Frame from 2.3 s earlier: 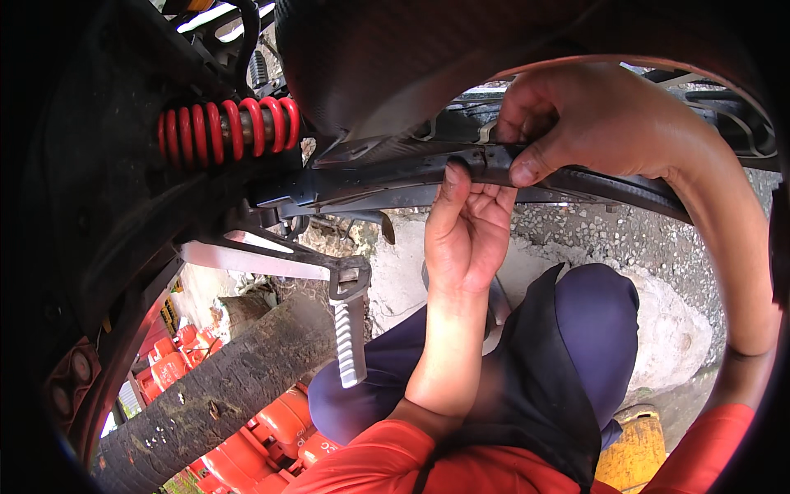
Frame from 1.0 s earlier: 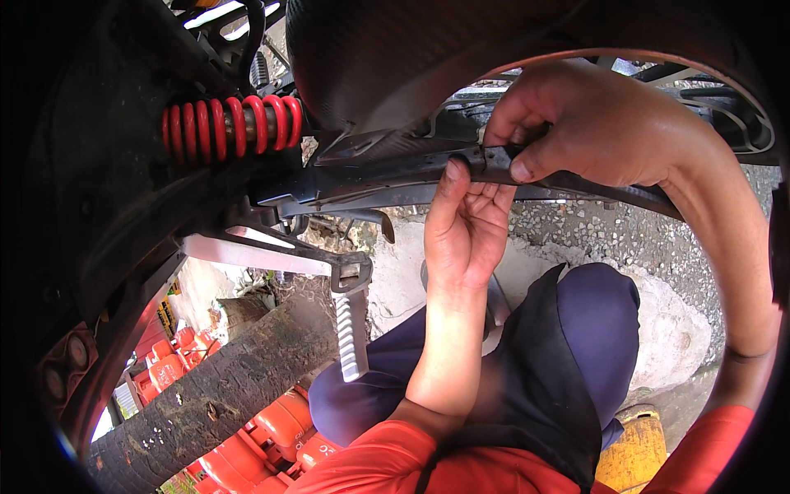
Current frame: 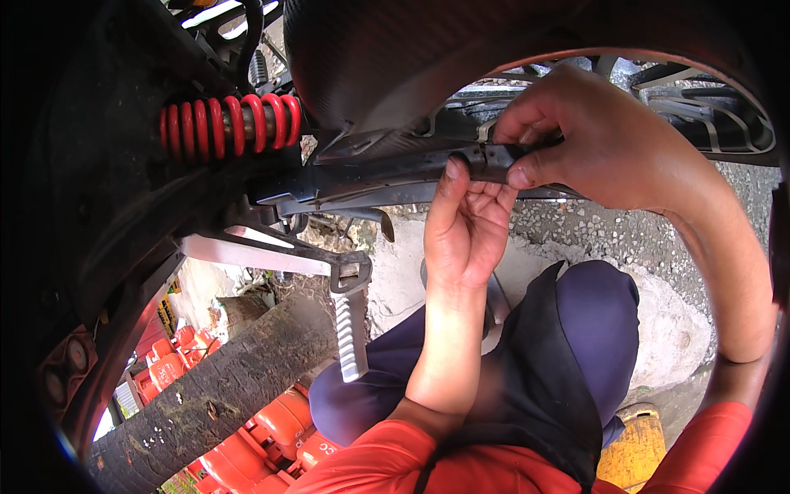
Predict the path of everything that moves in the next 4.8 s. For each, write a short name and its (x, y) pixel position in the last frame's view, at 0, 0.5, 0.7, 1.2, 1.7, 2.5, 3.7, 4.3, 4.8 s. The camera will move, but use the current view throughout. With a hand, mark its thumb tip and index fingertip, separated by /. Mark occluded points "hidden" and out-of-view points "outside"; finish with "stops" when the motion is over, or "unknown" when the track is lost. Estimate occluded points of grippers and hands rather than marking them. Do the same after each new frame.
right hand: (529, 173)/(523, 139) (528, 183)/(517, 155) (529, 182)/(519, 151) (531, 178)/(528, 140) (533, 177)/(532, 140) (538, 183)/(522, 145) (534, 187)/(516, 148) (532, 194)/(515, 150) (527, 195)/(511, 149)

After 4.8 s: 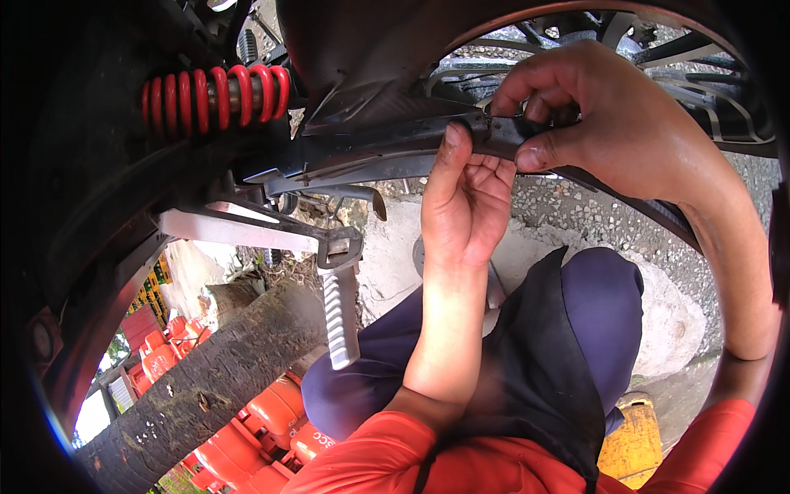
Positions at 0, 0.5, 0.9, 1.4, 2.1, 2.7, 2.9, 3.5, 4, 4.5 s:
left hand: (432, 133)/(468, 109) (438, 135)/(473, 107) (455, 139)/(475, 111) (464, 137)/(473, 112) (460, 140)/(470, 112) (461, 136)/(469, 111) (462, 139)/(472, 113) (470, 131)/(480, 107) (474, 122)/(486, 101) (488, 119)/(490, 104)
right hand: (532, 166)/(514, 119) (537, 167)/(510, 126) (537, 156)/(516, 115) (532, 156)/(518, 114) (538, 155)/(514, 112) (539, 154)/(517, 108) (535, 152)/(517, 107) (530, 125)/(513, 93) (501, 114)/(502, 103) (510, 116)/(505, 100)

